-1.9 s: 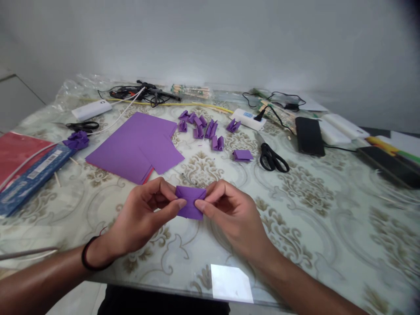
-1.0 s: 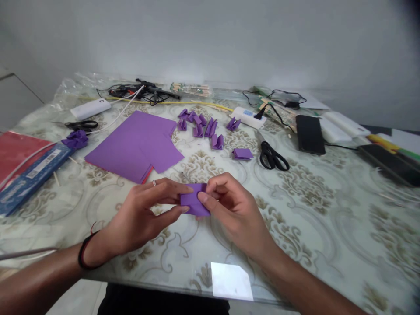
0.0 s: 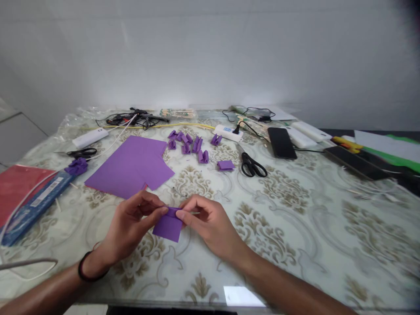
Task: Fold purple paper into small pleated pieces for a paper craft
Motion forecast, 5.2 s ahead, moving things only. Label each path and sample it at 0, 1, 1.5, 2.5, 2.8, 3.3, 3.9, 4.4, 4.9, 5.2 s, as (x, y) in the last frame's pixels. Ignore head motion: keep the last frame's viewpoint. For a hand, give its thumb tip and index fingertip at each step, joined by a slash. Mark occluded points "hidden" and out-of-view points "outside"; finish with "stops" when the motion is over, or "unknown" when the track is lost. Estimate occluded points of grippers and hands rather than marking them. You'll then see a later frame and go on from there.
small folded purple paper: (169, 224) (175, 219) (174, 221) (173, 214) (177, 199) (174, 210) stops
left hand: (168, 208)/(160, 209) (175, 214)/(182, 216) (174, 213)/(178, 219) (172, 202)/(176, 227) (166, 191)/(174, 192) (168, 209)/(174, 207) (169, 204)/(174, 203) (167, 201)/(173, 205) (164, 206)/(169, 214) (168, 205)/(172, 211)
right hand: (175, 211)/(183, 218) (175, 210)/(176, 212) (177, 209)/(179, 217) (178, 215)/(176, 213) (183, 203)/(185, 211) (181, 210)/(179, 208) (180, 204)/(178, 207) (181, 199)/(176, 204) (181, 204)/(176, 208) (178, 202)/(176, 207)

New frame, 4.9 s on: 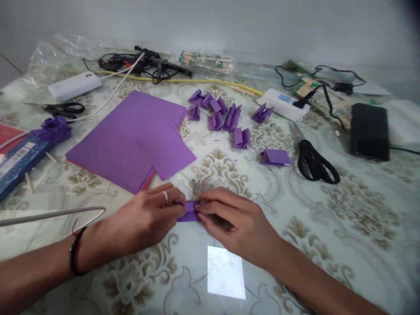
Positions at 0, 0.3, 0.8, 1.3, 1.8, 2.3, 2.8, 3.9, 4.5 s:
left hand: (176, 208)/(182, 221) (182, 207)/(187, 218) (182, 202)/(188, 211) (182, 206)/(191, 214) (166, 222)/(181, 212) (180, 208)/(178, 221) (175, 205)/(182, 214) (170, 231)/(192, 225) (165, 242)/(190, 221)
right hand: (202, 210)/(195, 215) (198, 205)/(194, 211) (200, 205)/(190, 209) (201, 206)/(190, 210) (213, 224)/(193, 210) (202, 213)/(193, 214) (200, 210)/(193, 216) (208, 236)/(192, 223) (209, 244)/(188, 221)

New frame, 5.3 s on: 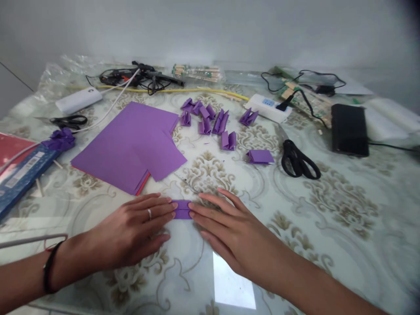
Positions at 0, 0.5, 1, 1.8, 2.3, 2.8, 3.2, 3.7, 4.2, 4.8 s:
small folded purple paper: (182, 209) (185, 219) (190, 224) (190, 229) (189, 225) (187, 231) (189, 243) (190, 242) (190, 248) (185, 245)
left hand: (166, 232)/(180, 221) (171, 212)/(175, 215) (182, 223)/(176, 225) (193, 234)/(183, 248) (184, 229)/(190, 218) (186, 233)/(192, 224) (194, 247)/(183, 264) (191, 245)/(177, 256) (192, 250)/(179, 262) (194, 247)/(181, 259)
right hand: (199, 228)/(187, 218) (197, 218)/(192, 213) (192, 227)/(206, 238) (190, 234)/(210, 248) (198, 227)/(202, 235) (192, 229)/(207, 246) (189, 246)/(209, 262) (189, 245)/(212, 257) (191, 255)/(212, 261) (190, 252)/(209, 259)

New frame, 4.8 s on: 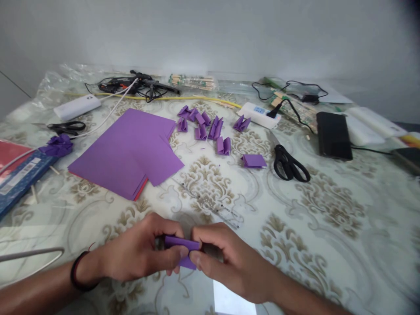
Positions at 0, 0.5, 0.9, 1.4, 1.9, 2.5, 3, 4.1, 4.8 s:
small folded purple paper: (184, 250) (183, 241) (183, 238) (189, 237) (191, 225) (190, 236) (191, 248) (188, 248) (176, 233)
left hand: (192, 252)/(180, 265) (193, 244)/(185, 257) (195, 237)/(188, 259) (195, 249)/(180, 260) (188, 231)/(176, 243) (187, 239)/(179, 258) (192, 245)/(172, 266) (182, 235)/(168, 253) (181, 216)/(174, 234)
right hand: (189, 257)/(207, 264) (188, 250)/(204, 261) (187, 248)/(195, 267) (183, 258)/(186, 270) (187, 238)/(194, 262) (190, 241)/(192, 275) (189, 242)/(197, 274) (191, 236)/(207, 274) (188, 239)/(191, 236)

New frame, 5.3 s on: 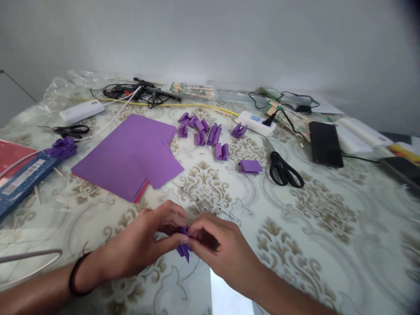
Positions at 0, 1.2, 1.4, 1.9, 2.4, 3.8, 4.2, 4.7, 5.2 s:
small folded purple paper: (183, 242) (190, 225) (191, 219) (187, 221) (186, 230) stops
left hand: (186, 237)/(188, 224) (178, 225)/(175, 240) (175, 224)/(171, 238) (169, 224)/(166, 224) (176, 226)/(187, 223) (174, 237)/(179, 246) (173, 238)/(181, 253) (176, 246)/(185, 255) (174, 246)/(185, 255)
right hand: (185, 236)/(193, 245) (192, 230)/(200, 242) (196, 229)/(203, 237) (197, 225)/(201, 227) (196, 229)/(192, 221) (191, 247)/(184, 243) (193, 248)/(185, 250) (193, 247)/(191, 246) (192, 251)/(194, 247)

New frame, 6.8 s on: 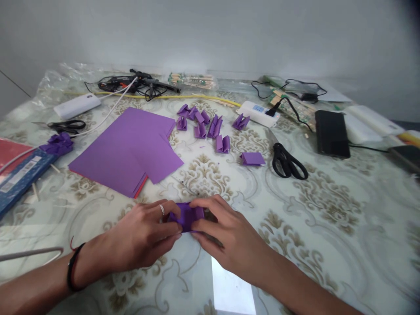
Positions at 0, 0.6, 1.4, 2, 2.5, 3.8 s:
small folded purple paper: (186, 216) (186, 216) (186, 217) (185, 219) (188, 222) (181, 239)
left hand: (177, 230)/(176, 240) (172, 227)/(177, 240) (169, 229)/(173, 241) (179, 231)/(189, 218) (178, 227)/(194, 213) (172, 219)/(175, 226)
right hand: (196, 228)/(191, 233) (197, 229)/(193, 236) (204, 231)/(196, 238) (197, 226)/(187, 222) (195, 228)/(184, 215) (193, 242)/(179, 229)

